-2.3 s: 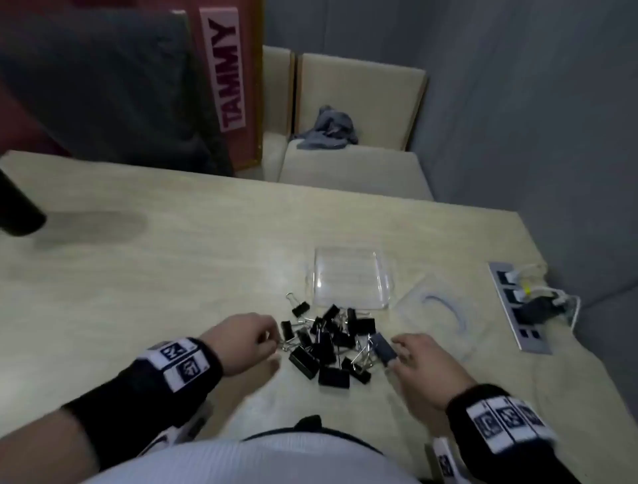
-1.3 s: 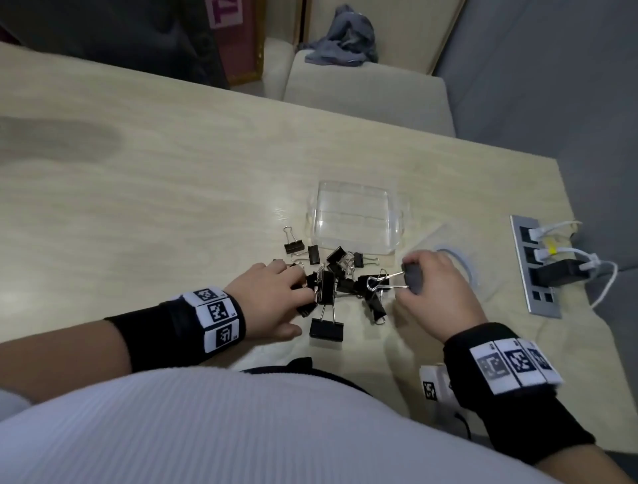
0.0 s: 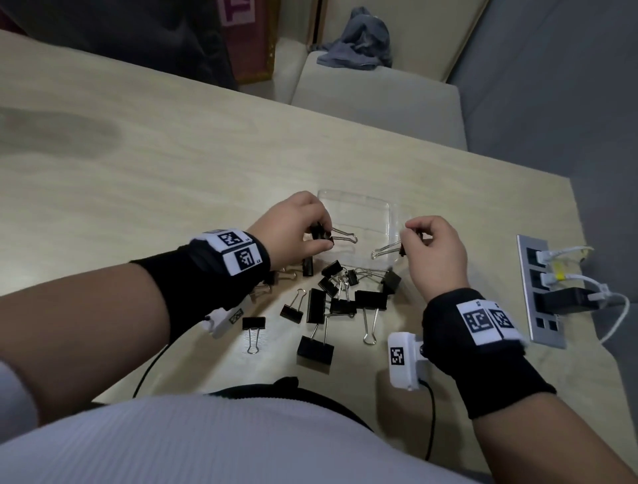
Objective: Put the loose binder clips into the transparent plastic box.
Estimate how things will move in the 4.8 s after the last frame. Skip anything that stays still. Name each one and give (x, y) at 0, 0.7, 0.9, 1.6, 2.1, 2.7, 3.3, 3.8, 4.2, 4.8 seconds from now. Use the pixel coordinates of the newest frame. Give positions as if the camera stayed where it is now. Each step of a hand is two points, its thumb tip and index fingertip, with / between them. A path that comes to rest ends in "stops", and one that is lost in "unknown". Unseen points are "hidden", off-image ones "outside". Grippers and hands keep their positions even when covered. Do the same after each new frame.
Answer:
large black binder clip: (407, 245) (370, 246) (370, 246) (370, 246) (370, 246) (370, 246) (370, 246) hidden hidden hidden
large black binder clip: (371, 299) (365, 301) (366, 311) (400, 257) (386, 241) stops
large black binder clip: (316, 305) (316, 305) (315, 311) (308, 305) (331, 234) stops
large black binder clip: (391, 281) (391, 281) (391, 281) (391, 281) (391, 281) (377, 309) (397, 267) (357, 251) (364, 243) (364, 243)
large black binder clip: (315, 349) (315, 349) (315, 349) (315, 349) (315, 349) (315, 349) (315, 349) (315, 349) (308, 356) (339, 286)
small black binder clip: (291, 313) (291, 313) (291, 313) (291, 313) (291, 313) (291, 313) (291, 313) (281, 320) (286, 289) (274, 297)
left hand: (330, 244)/(328, 232) (312, 268)/(318, 250) (298, 313)/(317, 298) (311, 322)/(317, 295) (329, 248)/(335, 228) (280, 333)/(291, 308) (287, 305)/(289, 297) (273, 325)/(283, 310) (287, 289)/(278, 284) (325, 273)/(334, 239)
right hand: (404, 229)/(404, 223) (372, 286)/(366, 279) (364, 317)/(361, 293) (393, 254)/(407, 246) (407, 253)/(407, 244) (374, 307)/(384, 284) (382, 264)/(394, 253) (349, 260)/(350, 243) (305, 373)/(298, 335) (348, 295)/(326, 277)

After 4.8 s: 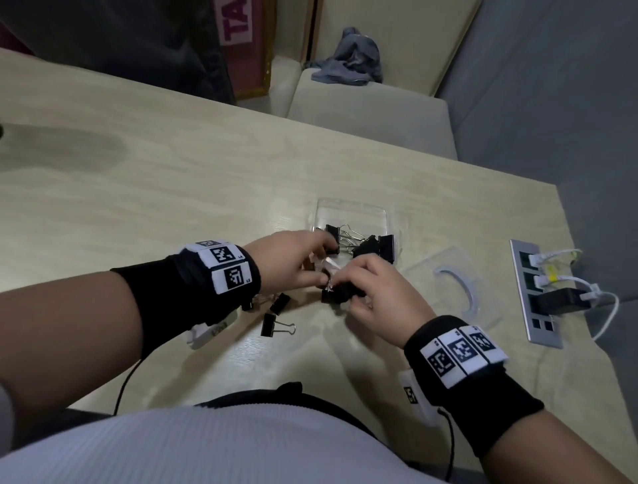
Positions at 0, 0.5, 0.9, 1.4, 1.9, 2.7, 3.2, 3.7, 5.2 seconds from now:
transparent plastic box: (355, 232) (355, 232) (355, 232) (355, 232) (355, 232) (355, 232) (355, 232) (352, 267) (350, 264)
large black binder clip: (367, 247) (365, 248) (364, 248) (364, 249) (363, 252) (348, 290) stops
large black binder clip: (344, 290) (340, 226) (333, 247) (327, 245) (327, 248) (318, 278) stops
small black binder clip: (362, 308) (362, 308) (362, 308) (362, 308) (362, 308) (362, 308) (362, 308) (362, 308) (350, 293)
small black binder clip: (326, 278) (326, 278) (326, 278) (326, 278) (326, 278) (321, 280) (319, 281) (317, 239) (320, 233)
small black binder clip: (361, 284) (361, 284) (361, 284) (361, 284) (361, 284) (358, 309) (364, 271) (367, 286) (373, 245)
small black binder clip: (330, 296) (330, 296) (330, 296) (330, 296) (330, 296) (313, 305) (303, 307) stops
left hand: (330, 278)/(337, 245) (339, 229)/(346, 204) (330, 253)/(336, 239) (320, 236)/(318, 237) (320, 247)/(333, 236) (308, 300)/(321, 287) (316, 285)/(311, 272) (314, 244)/(318, 231) (286, 259)/(285, 254)
right hand: (352, 299)/(331, 282) (341, 256)/(348, 232) (364, 267)/(365, 245) (367, 276)/(366, 248) (370, 286)/(365, 257) (352, 318)/(351, 293) (358, 271)/(359, 263) (359, 283)/(364, 292) (343, 300)/(341, 289)

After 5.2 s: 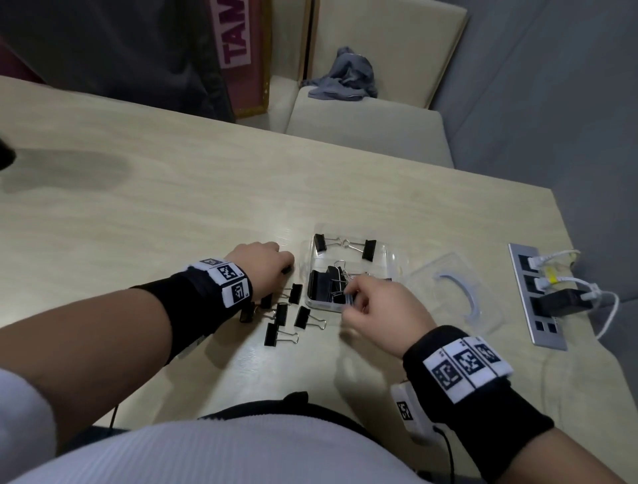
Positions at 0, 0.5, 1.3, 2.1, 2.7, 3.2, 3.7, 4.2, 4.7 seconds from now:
small black binder clip: (288, 268) (326, 250) (332, 251) (332, 251) (332, 251) (332, 251) hidden hidden hidden
small black binder clip: (296, 293) (296, 293) (296, 293) (296, 293) (296, 293) (296, 293) (287, 294) (309, 318) (329, 340)
small black binder clip: (350, 298) (353, 258) (355, 259) hidden hidden hidden hidden hidden hidden
small black binder clip: (302, 317) (302, 317) hidden (343, 243) (348, 242) stops
small black binder clip: (271, 334) (271, 334) (271, 334) (271, 334) (325, 280) (369, 237) (368, 246) stops
small black binder clip: (266, 300) (266, 300) (273, 296) (269, 287) (284, 264) hidden hidden hidden hidden
small black binder clip: (247, 312) (247, 312) (247, 312) (247, 312) (247, 312) (247, 312) (262, 288) (277, 264) (328, 235)
left hand: (288, 269)/(286, 264) (305, 238)/(342, 220) (273, 313)/(274, 288) (267, 300)/(275, 282) (294, 258)/(299, 252) (312, 243)/(315, 235) (249, 313)/(251, 305) (275, 277)/(266, 263) (314, 241)/(317, 221)
right hand: (344, 307)/(342, 296) (352, 264)/(353, 246) (327, 342)/(320, 335) (322, 278)/(319, 271) (313, 343)/(307, 334) (357, 254)/(368, 234) (295, 329)/(284, 291) (325, 336)/(318, 330) (337, 340)/(326, 331)

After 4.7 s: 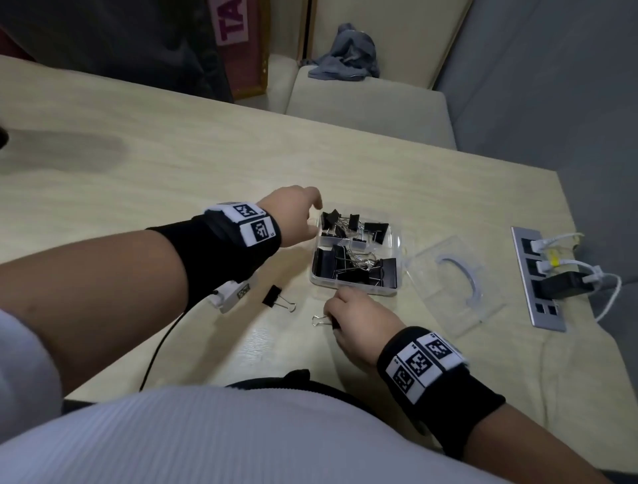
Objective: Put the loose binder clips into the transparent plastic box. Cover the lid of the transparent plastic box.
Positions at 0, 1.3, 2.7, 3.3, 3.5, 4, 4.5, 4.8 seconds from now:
clear lid with handle: (455, 285) (451, 278) (472, 238) (350, 241) stops
small black binder clip: (271, 295) (295, 275) (333, 234) hidden hidden hidden hidden hidden
left hand: (316, 224)/(319, 204) (281, 272)/(275, 258) (314, 235)/(317, 213) (319, 226)/(302, 212) (319, 234)/(300, 233) (313, 228)/(290, 236) (313, 229)/(296, 251) (313, 229)/(296, 252)
right hand: (339, 322)/(328, 313) (412, 293)/(436, 283) (507, 242)/(526, 228) (402, 244)/(397, 225) (402, 248)/(396, 227) (397, 248)/(395, 229) (393, 247)/(401, 235) (394, 247)/(401, 235)

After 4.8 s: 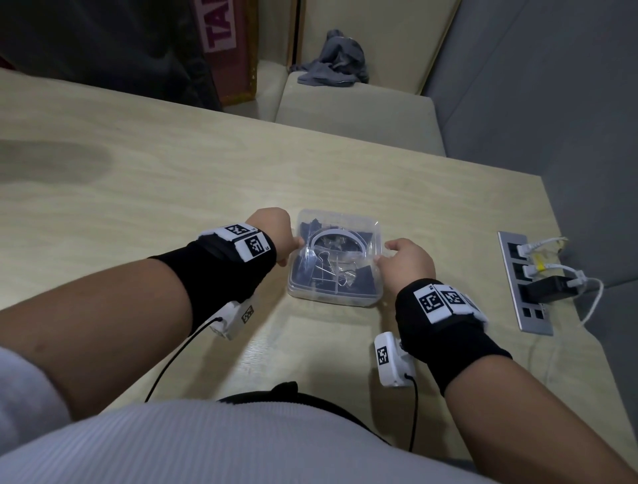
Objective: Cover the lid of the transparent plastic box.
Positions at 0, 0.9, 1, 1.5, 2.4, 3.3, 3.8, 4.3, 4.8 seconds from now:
clear lid with handle: (337, 254) (332, 258) (332, 258) (332, 258) (333, 255) (326, 240) (333, 243) (335, 249) (337, 252)
left hand: (301, 238)/(284, 261) (299, 234)/(284, 233) (296, 234)/(283, 234) (296, 239)/(282, 248) (301, 232)/(281, 231) (289, 216)/(279, 213) (295, 217)/(283, 214) (301, 222)/(291, 226) (302, 227)/(288, 226)
right hand: (382, 255)/(389, 242) (372, 255)/(371, 248) (371, 256)/(370, 249) (375, 255)/(376, 241) (376, 251)/(379, 230) (343, 258)/(378, 219) (348, 258)/(383, 219) (350, 252)/(380, 228) (361, 249)/(380, 227)

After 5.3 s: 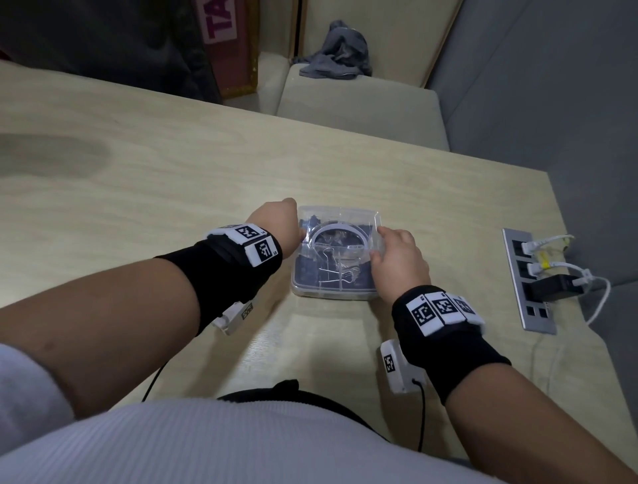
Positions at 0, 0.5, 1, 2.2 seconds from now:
right hand: (377, 249)/(380, 227) (377, 252)/(377, 227) (379, 251)/(379, 229) (378, 249)/(388, 237)

